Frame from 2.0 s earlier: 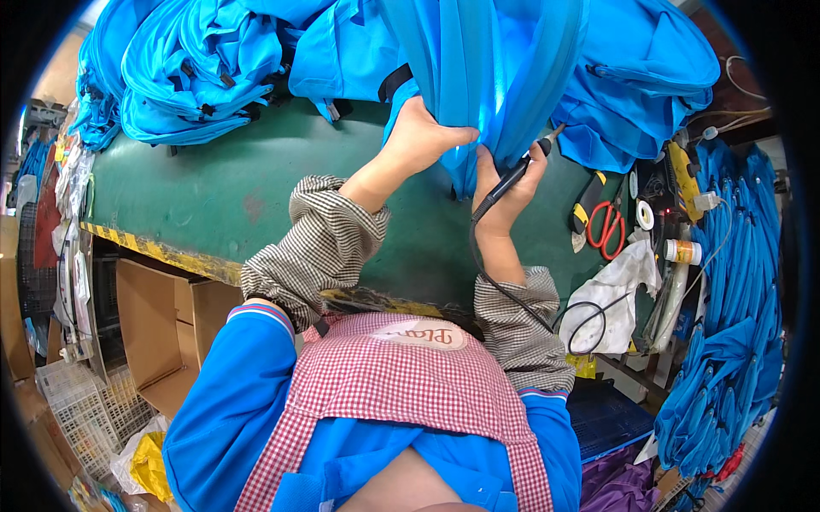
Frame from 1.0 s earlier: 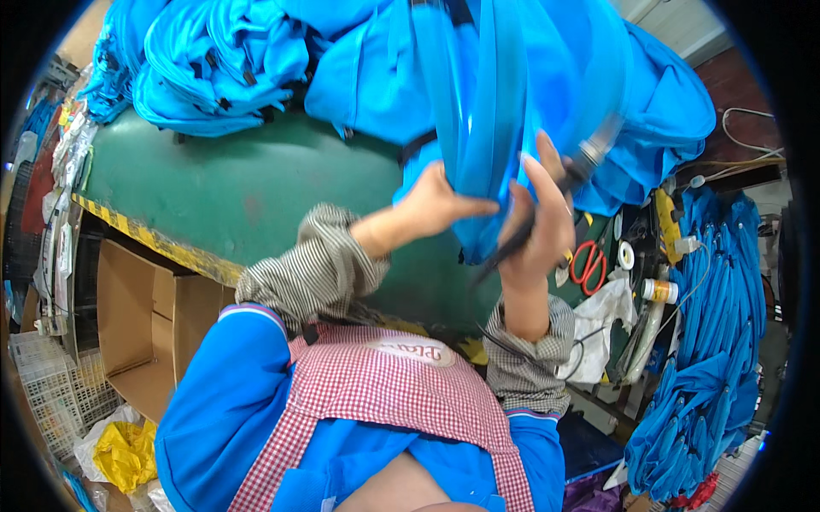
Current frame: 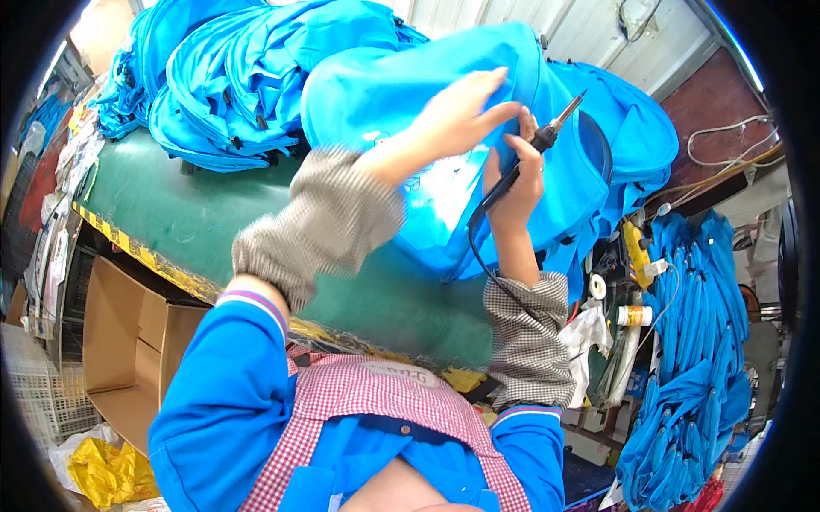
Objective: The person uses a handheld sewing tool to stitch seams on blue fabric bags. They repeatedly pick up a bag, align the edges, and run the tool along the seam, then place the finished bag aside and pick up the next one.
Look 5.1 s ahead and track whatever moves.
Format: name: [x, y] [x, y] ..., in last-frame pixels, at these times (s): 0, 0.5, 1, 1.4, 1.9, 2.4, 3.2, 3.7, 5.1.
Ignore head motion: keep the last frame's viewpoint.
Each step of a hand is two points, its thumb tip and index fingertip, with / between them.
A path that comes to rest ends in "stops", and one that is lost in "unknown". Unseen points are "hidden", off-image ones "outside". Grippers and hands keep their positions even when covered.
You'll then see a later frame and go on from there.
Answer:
black corded soldering iron: [528, 156] [520, 153] [532, 229] [467, 285] [515, 210] [485, 287] [541, 255] [599, 320] [542, 277]
blue fabric bag with bear print: [461, 147] [499, 167] [498, 170] [498, 175] [492, 173] [521, 172] [506, 163] [618, 141] [595, 144]
left hand: [512, 110]/[501, 68] [463, 225]/[460, 206] [458, 220]/[454, 204] [459, 217]/[455, 206] [430, 204]/[411, 178] [459, 199]/[459, 179] [445, 218]/[444, 199] [629, 168]/[618, 156] [238, 48]/[254, 56]
right hand: [493, 146]/[509, 139] [496, 139]/[505, 128] [500, 230]/[524, 209] [461, 282]/[461, 276] [479, 197]/[502, 187] [476, 289]/[481, 275] [529, 236]/[557, 233] [576, 310]/[590, 310] [525, 265]/[528, 265]

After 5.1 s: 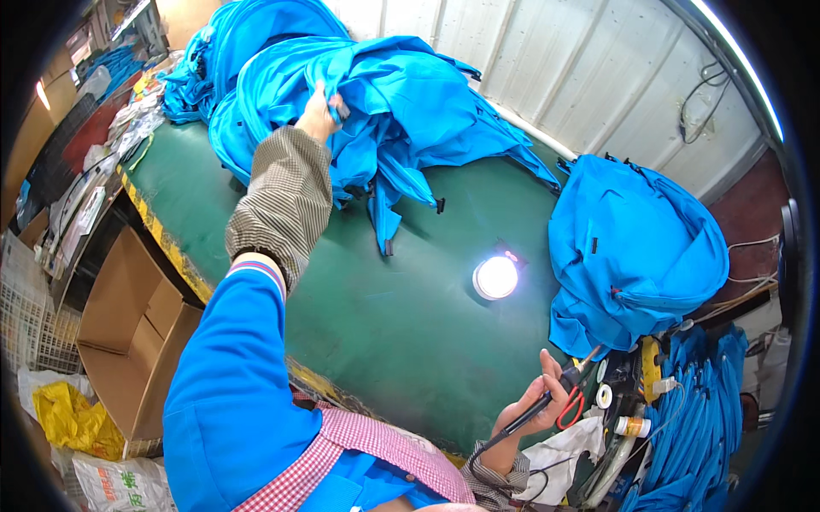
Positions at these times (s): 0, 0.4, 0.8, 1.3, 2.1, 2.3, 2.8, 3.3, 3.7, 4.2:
black corded soldering iron: [553, 392] [552, 390] [559, 316] [556, 299] [500, 390] [486, 389] [516, 365] [499, 355] [505, 355] [505, 348]
blue fabric bag with bear print: [404, 102] [485, 134] [521, 212] [485, 240] [494, 257] [493, 263] [489, 266] [506, 271] [515, 269] [513, 270]
left hand: [314, 80]/[328, 93] [451, 244]/[436, 234] [491, 326]/[483, 310] [479, 310]/[476, 297] [487, 318]/[481, 310] [485, 318]/[482, 295] [480, 303]/[473, 273] [495, 316]/[497, 283] [474, 298]/[482, 282] [497, 319]/[501, 291]
right hand: [541, 377]/[544, 378] [539, 376]/[542, 378] [524, 288]/[551, 303] [517, 276]/[547, 283] [497, 392]/[501, 383] [482, 385]/[483, 382] [505, 346]/[525, 330] [478, 331]/[508, 327] [493, 327]/[522, 327] [489, 322]/[519, 323]

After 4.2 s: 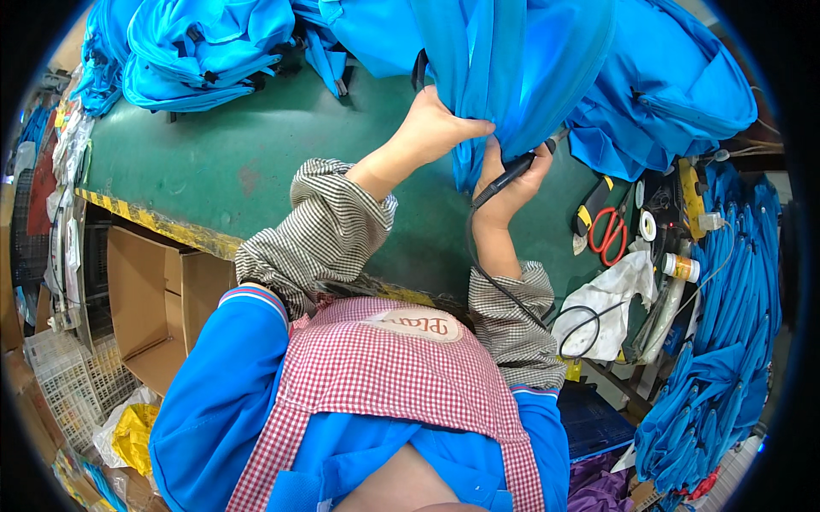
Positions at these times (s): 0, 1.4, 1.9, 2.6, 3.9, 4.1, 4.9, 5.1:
black corded soldering iron: [519, 166] [560, 199] [552, 223] [552, 219] [555, 36] [553, 32] [498, 206] [500, 202]
blue fabric bag with bear print: [500, 67] [504, 71] [492, 75] [497, 59] [511, 31] [512, 41] [534, 67] [530, 66]
left hand: [497, 128]/[492, 94] [498, 123]/[495, 95] [484, 122]/[483, 79] [490, 129]/[489, 89] [478, 132]/[440, 72] [483, 125]/[475, 108] stops
right hand: [489, 137]/[529, 133] [515, 161]/[549, 176] [529, 236]/[538, 207] [509, 208]/[517, 190] [518, 25]/[528, 8] [513, 25]/[526, 7] [493, 201]/[490, 195] [492, 186]/[491, 183]

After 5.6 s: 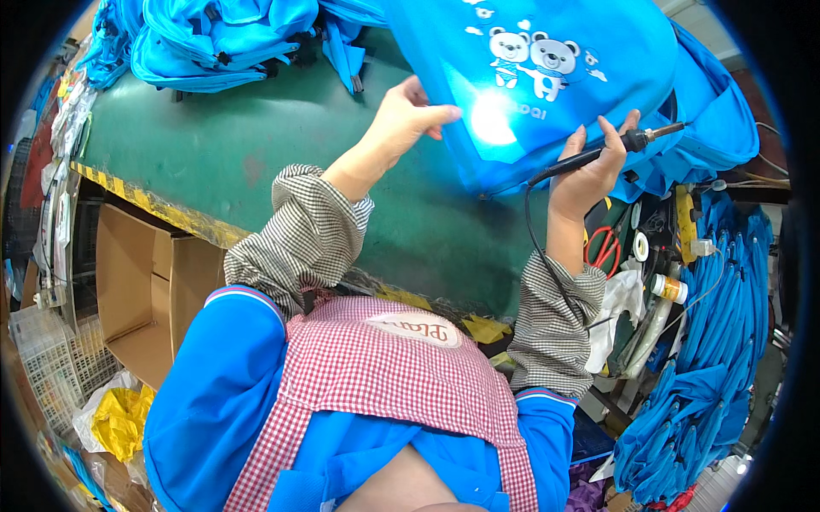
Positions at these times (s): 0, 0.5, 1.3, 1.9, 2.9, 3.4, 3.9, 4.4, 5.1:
black corded soldering iron: [602, 150] [512, 219] [641, 309] [642, 316] [611, 254] [618, 264] [614, 267] [625, 291] [595, 127]
blue fabric bag with bear print: [538, 77] [568, 87] [594, 83] [684, 76] [665, 55] stops
blue fabric bag with bear print: hidden hidden hidden hidden outside outside outside outside [546, 42]
left hand: [458, 111]/[445, 86] [509, 107]/[503, 91] [542, 149]/[530, 118] [669, 134]/[680, 109] outside outside [411, 28]/[439, 45] [529, 62]/[529, 48] [503, 130]/[497, 107]
right hand: [578, 125]/[600, 118] [507, 210]/[504, 203] [636, 331]/[639, 303] [645, 328]/[650, 312] [617, 263]/[609, 248] [626, 281]/[623, 256] [621, 283]/[616, 260] [628, 307]/[634, 279] [546, 101]/[584, 110]

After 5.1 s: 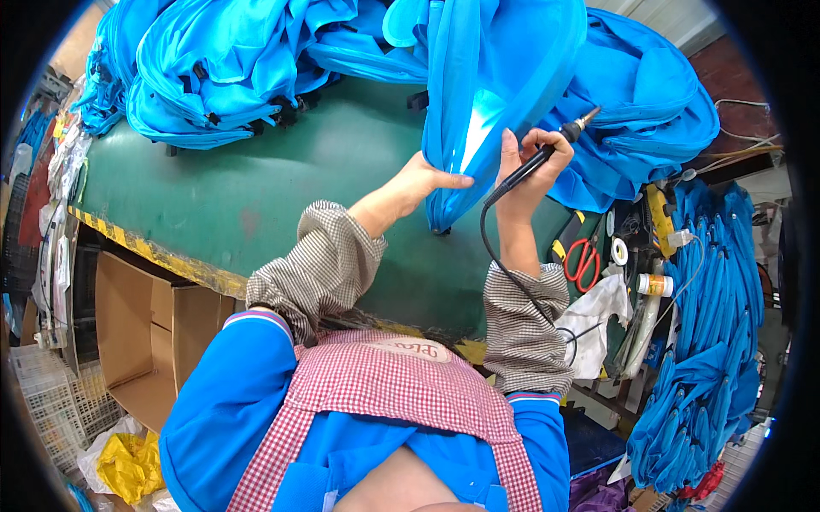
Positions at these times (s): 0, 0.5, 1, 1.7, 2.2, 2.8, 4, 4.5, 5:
black corded soldering iron: [551, 148] [541, 138] [566, 187] [489, 232] [504, 210] [512, 213] [572, 129] [767, 321] [534, 107]
blue fabric bag with bear print: [493, 83] [481, 97] [476, 109] [481, 121] [508, 124] [516, 124] [534, 59] [547, 43] [515, 91]
left hand: [470, 166]/[463, 145] [468, 173]/[464, 150] [469, 170]/[465, 156] [475, 169]/[470, 151] [484, 160]/[476, 122] [475, 172]/[474, 142] [451, 200]/[449, 186] unknown
right hand: [505, 133]/[539, 135] [494, 118]/[530, 123] [541, 165]/[560, 157] [481, 226]/[482, 224] [483, 177]/[518, 174] [491, 184]/[524, 179] [522, 128]/[531, 126] [780, 259]/[778, 276] [504, 98]/[509, 88]

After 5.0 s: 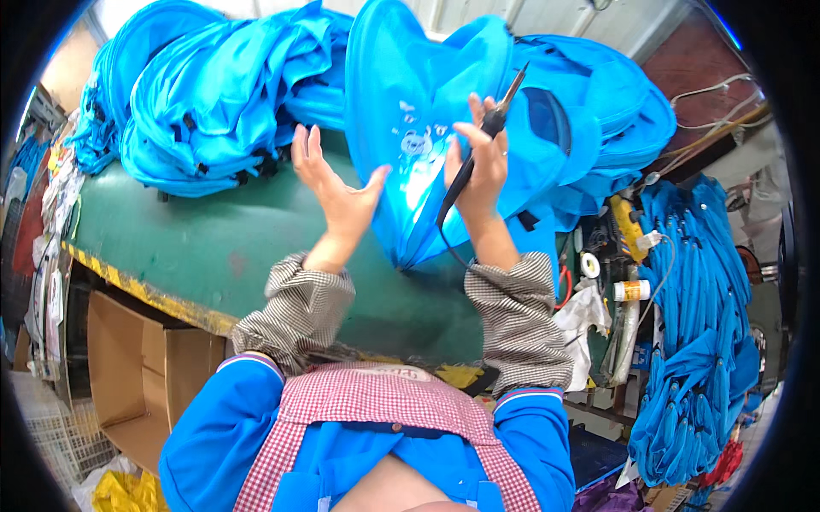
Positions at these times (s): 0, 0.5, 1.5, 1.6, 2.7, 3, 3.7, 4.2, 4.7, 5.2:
black corded soldering iron: [482, 143] [484, 121] [514, 202] [506, 234] [526, 193] [483, 273] [446, 276] [443, 274] [523, 299] [609, 352]
blue fabric bag with bear print: [455, 134] [454, 145] [460, 141] [462, 143] [458, 144] [492, 154] [490, 154] [489, 151] [513, 143] [598, 89]
left hand: [395, 165]/[361, 132] [434, 214]/[427, 194] [438, 209]/[436, 200] [439, 209]/[437, 201] [404, 205]/[403, 193] [441, 192]/[441, 180] [441, 189]/[437, 182] [438, 188]/[437, 177] [479, 210]/[473, 182] [602, 112]/[590, 107]
right hand: [455, 140]/[457, 130] [462, 117]/[458, 105] [480, 210]/[494, 182] [497, 249]/[507, 211] [497, 180]/[520, 163] [477, 285]/[490, 259] [436, 274]/[437, 269] [433, 272]/[435, 266] [523, 316]/[528, 294] [608, 373]/[612, 352]

